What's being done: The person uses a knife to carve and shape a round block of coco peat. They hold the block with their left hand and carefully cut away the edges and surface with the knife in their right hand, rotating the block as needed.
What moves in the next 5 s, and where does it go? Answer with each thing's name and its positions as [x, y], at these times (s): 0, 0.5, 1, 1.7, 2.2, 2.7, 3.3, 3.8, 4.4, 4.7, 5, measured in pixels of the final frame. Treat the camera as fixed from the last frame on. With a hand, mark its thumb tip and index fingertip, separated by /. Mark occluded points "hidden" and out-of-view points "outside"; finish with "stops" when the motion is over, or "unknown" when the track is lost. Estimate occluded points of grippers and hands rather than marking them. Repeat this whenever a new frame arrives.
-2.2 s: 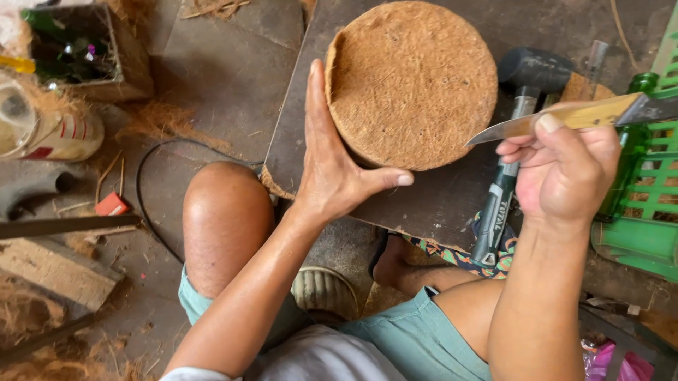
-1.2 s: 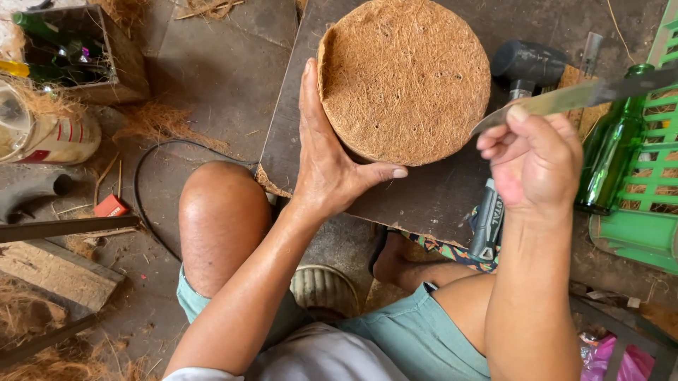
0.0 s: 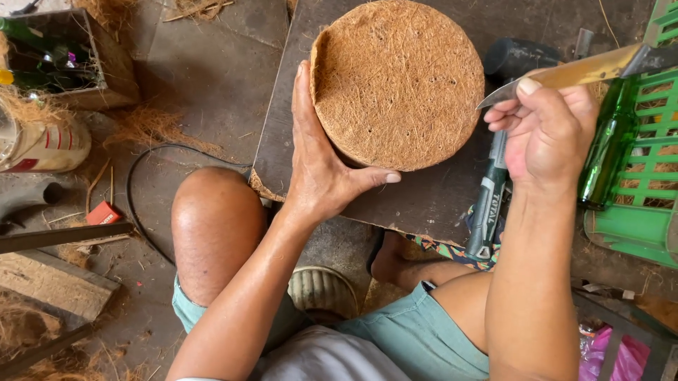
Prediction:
round coco fiber block: [397, 86] [396, 85] [396, 94] [399, 100] [401, 95] [397, 140] [399, 138] [400, 136] [398, 154] [404, 154] [405, 154]
black-handled knife: [620, 64] [609, 38] [597, 60] [461, 46] stops
left hand: [396, 179]/[303, 75] [396, 180]/[301, 74] [376, 178]/[301, 58] [367, 116]/[320, 42] [366, 106]/[326, 24] [361, 131]/[336, 65] [360, 122]/[347, 54] [370, 118]/[356, 49] [377, 146]/[340, 78] [382, 144]/[354, 73] [388, 143]/[353, 72]
right hand: [525, 85]/[521, 87] [513, 85]/[505, 82] [521, 101]/[509, 103] [502, 73]/[499, 64] [449, 90]/[472, 38] [446, 114]/[453, 79] [446, 113]/[457, 67] [460, 106]/[460, 75] [421, 126]/[431, 70] [433, 123]/[444, 70] [467, 85]/[453, 60]

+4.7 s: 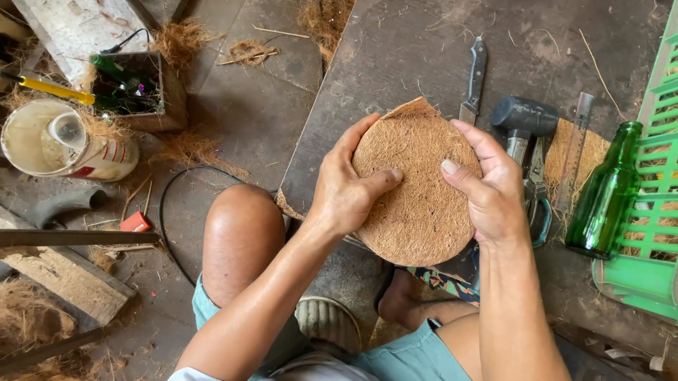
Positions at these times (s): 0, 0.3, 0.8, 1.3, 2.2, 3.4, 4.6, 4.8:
black-handled knife: [470, 103] [470, 103] [470, 103] [601, 231] [566, 274] [584, 241] [607, 237] [607, 239]
left hand: [397, 175]/[378, 116] [402, 173]/[377, 115] [407, 286]/[342, 170] [413, 283]/[341, 185] [411, 283]/[341, 177] [406, 274]/[346, 174] stops
right hand: [443, 162]/[455, 119] [473, 132]/[463, 112] [472, 151]/[471, 148] [538, 240]/[539, 230] [497, 252]/[496, 250] [517, 230]/[519, 229] [538, 221]/[541, 223] [537, 226]/[541, 229]

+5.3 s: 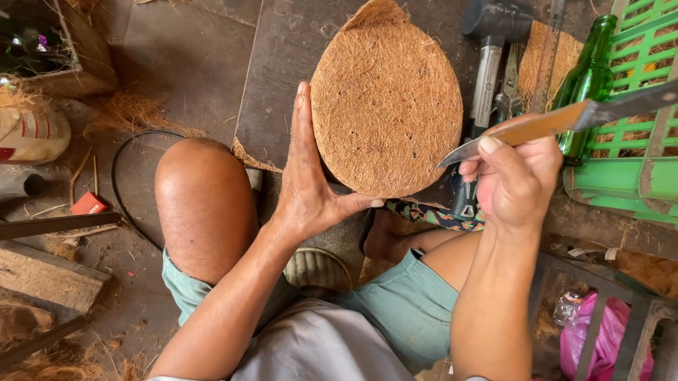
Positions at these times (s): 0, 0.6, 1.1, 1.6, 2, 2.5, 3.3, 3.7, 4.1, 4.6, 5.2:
round coco fiber block: [386, 107] [384, 107] [390, 109] [391, 111] [392, 111] [391, 109] [414, 122] [424, 113] [418, 107] [420, 106] [414, 102]
black-handled knife: [572, 117] [578, 124] [540, 121] [600, 130] [567, 117] [615, 116] [541, 219] [586, 144] [517, 158] [480, 154] [473, 150]
left hand: [381, 204]/[300, 99] [381, 205]/[298, 99] [378, 206]/[302, 97] [377, 209]/[304, 98] [377, 207]/[304, 98] [378, 206]/[305, 96] [420, 226]/[338, 150] [420, 275]/[371, 190] outside outside/[448, 26] outside/[441, 22]
right hand: [487, 140]/[493, 138] [490, 147]/[497, 142] [481, 149]/[481, 149] [515, 132]/[511, 128] [498, 129]/[499, 123] [528, 114]/[530, 110] [528, 167]/[527, 159] [529, 72]/[529, 58] [466, 91]/[474, 84] [462, 74]/[465, 76] [423, 85]/[429, 75]

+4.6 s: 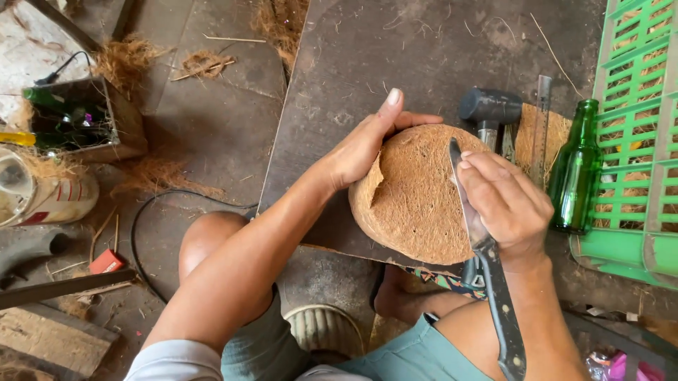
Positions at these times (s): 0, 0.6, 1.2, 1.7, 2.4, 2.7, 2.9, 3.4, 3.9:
black-handled knife: [482, 241] [474, 238] [469, 248] [446, 245] [440, 248] [452, 250] [487, 247] [468, 238] [586, 167]
left hand: [399, 90]/[445, 123] [380, 83]/[439, 120] [373, 82]/[435, 115] [366, 79]/[427, 107] [361, 76]/[426, 102] [361, 76]/[425, 104] [363, 77]/[428, 106] [368, 78]/[431, 127] [375, 84]/[435, 126]
right hand: [460, 171]/[463, 171] [426, 176]/[431, 171] [419, 185]/[422, 183] [416, 173]/[416, 171] [409, 174]/[405, 173] [400, 187]/[404, 184] [428, 180]/[432, 186] [417, 172]/[423, 171] [570, 170]/[563, 178]

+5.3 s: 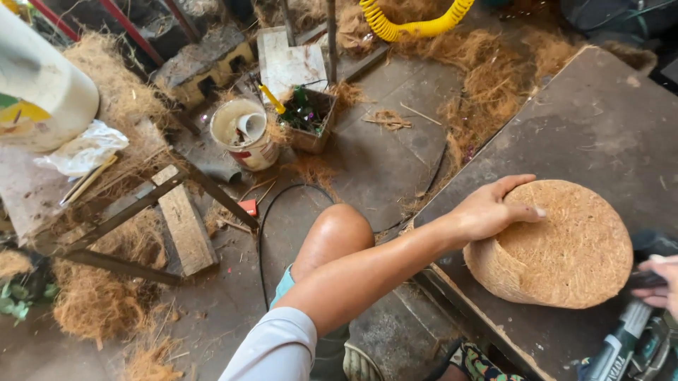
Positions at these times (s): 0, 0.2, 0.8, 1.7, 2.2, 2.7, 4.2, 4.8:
round coco fiber block: [551, 243] [551, 245] [555, 244] [574, 254] [574, 257] stops
black-handled knife: [646, 277] outside [664, 248] outside outside outside outside outside
left hand: [543, 211]/[535, 178] [540, 215]/[536, 180] [511, 187]/[523, 176] [522, 318]/[508, 207] [525, 325]/[510, 208] [530, 312]/[513, 211] [530, 317]/[511, 208] [529, 317]/[512, 209]
right hand: [652, 260]/[642, 264] [642, 257]/[631, 264] [617, 255]/[601, 260] [667, 316]/[661, 301] [642, 334]/[638, 329] [634, 351]/[633, 348] [662, 366]/[663, 355] [675, 368]/outside

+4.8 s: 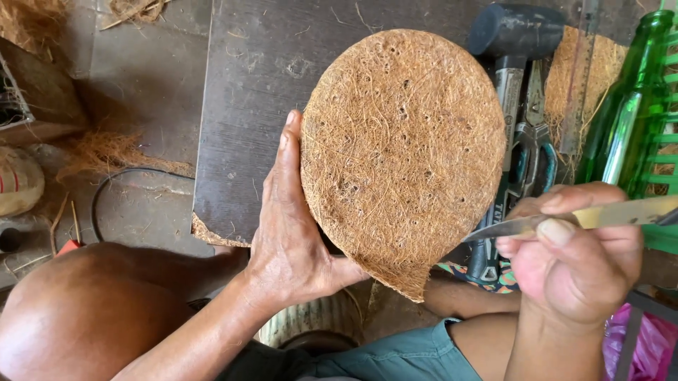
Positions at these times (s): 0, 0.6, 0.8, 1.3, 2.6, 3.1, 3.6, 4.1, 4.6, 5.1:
round coco fiber block: [403, 157] [399, 131] [398, 130] [401, 136] [402, 125] [401, 133] [400, 132] [399, 139] stops
black-handled knife: [646, 212] [647, 145] [641, 143] [605, 149] [660, 167] [602, 156] [666, 165] [595, 152] [658, 168] [593, 157]
left hand: [386, 264]/[283, 135] [351, 234]/[283, 84] [385, 265]/[270, 109] [379, 253]/[284, 113] [377, 244]/[282, 95] [363, 243]/[290, 89] [363, 239]/[287, 89] [350, 243]/[289, 84] stops
right hand: [552, 231]/[555, 212] [544, 176]/[540, 159] [542, 177]/[535, 162] [526, 197]/[517, 185] [562, 171]/[558, 167] [537, 173]/[531, 165] [573, 172]/[571, 168] [538, 171]/[530, 164] [554, 178]/[546, 171] [533, 175]/[528, 168]

